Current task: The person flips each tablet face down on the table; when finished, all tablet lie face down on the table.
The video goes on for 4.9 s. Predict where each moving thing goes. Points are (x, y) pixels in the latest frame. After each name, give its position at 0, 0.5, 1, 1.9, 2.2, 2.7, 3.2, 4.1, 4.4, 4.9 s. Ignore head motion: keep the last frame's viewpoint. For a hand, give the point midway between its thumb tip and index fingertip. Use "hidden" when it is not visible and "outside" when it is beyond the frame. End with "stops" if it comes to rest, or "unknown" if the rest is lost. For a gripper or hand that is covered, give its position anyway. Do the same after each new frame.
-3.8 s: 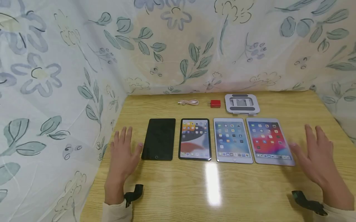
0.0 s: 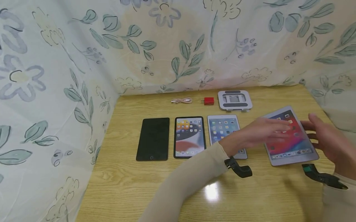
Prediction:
large rose-gold tablet with white bezel: (288, 137) (279, 135) (268, 133) (264, 136) stops
left hand: (291, 128) (294, 123) (280, 120) (258, 130) (257, 130) (257, 132) (240, 130) (210, 134) (211, 133) (216, 134)

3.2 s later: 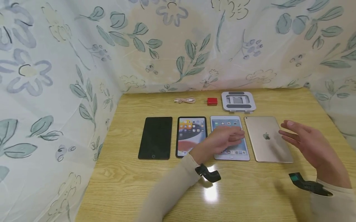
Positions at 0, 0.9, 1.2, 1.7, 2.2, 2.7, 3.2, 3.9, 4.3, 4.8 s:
small gold tablet with white bezel: (229, 138) (229, 138) (229, 138) (235, 137) (247, 137) (246, 136) (237, 135) (222, 136) (224, 138) (229, 138)
left hand: (244, 131) (213, 134) (214, 133) (220, 135) (240, 126) (257, 123) (239, 119) (215, 123) (213, 125) (217, 127)
right hand: (285, 122) (255, 131) (251, 132) (255, 128) (264, 123) (259, 124) (244, 121) (243, 132) (243, 133) (246, 134)

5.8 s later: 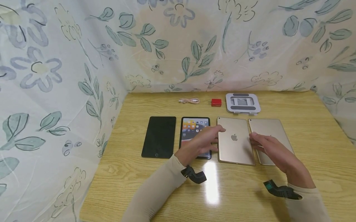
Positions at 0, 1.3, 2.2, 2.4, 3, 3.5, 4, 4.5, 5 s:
gray tablet with thin black bezel: (196, 138) (196, 138) (196, 138) (196, 137) (200, 135) (211, 137) (214, 134) (200, 131) (196, 135)
left hand: (227, 130) (180, 127) (180, 131) (181, 131) (187, 130) (216, 125) (221, 124) (199, 119) (186, 125)
right hand: (252, 136) (230, 126) (214, 132) (213, 132) (214, 130) (224, 129) (222, 124) (207, 127) (208, 135)

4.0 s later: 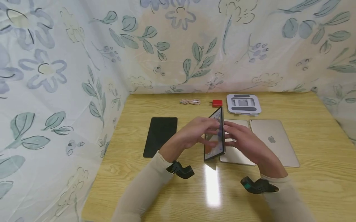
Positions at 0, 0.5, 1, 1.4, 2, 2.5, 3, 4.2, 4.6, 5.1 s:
gray tablet with thin black bezel: (215, 134) (201, 131) (197, 135) (196, 137) (200, 138) stops
dark gray tablet with black screen: (161, 138) (161, 138) (161, 138) (161, 138) (161, 138) (161, 138) (161, 138) (162, 138) (167, 135) (173, 135)
left hand: (222, 124) (200, 119) (187, 125) (186, 128) (191, 135) (175, 130) (147, 128) (146, 131) (153, 129) (174, 124)
right hand: (222, 124) (208, 127) (209, 135) (210, 135) (214, 135) (210, 129) (186, 129) (177, 134) (181, 129) (187, 127)

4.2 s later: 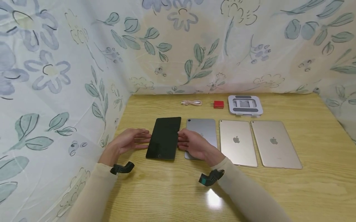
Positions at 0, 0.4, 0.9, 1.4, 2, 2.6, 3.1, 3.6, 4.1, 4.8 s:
dark gray tablet with black screen: (164, 139) (169, 136) (175, 136) (176, 136) (173, 135) (165, 135) (159, 136) (160, 139) (164, 139) hidden
left hand: (148, 132) (154, 130) (175, 125) (185, 123) (178, 121) (165, 121) (155, 121) (149, 124) (151, 127) unknown
right hand: (179, 134) (183, 130) (189, 128) (190, 126) (181, 123) (167, 124) (161, 130) (171, 134) (175, 136) unknown

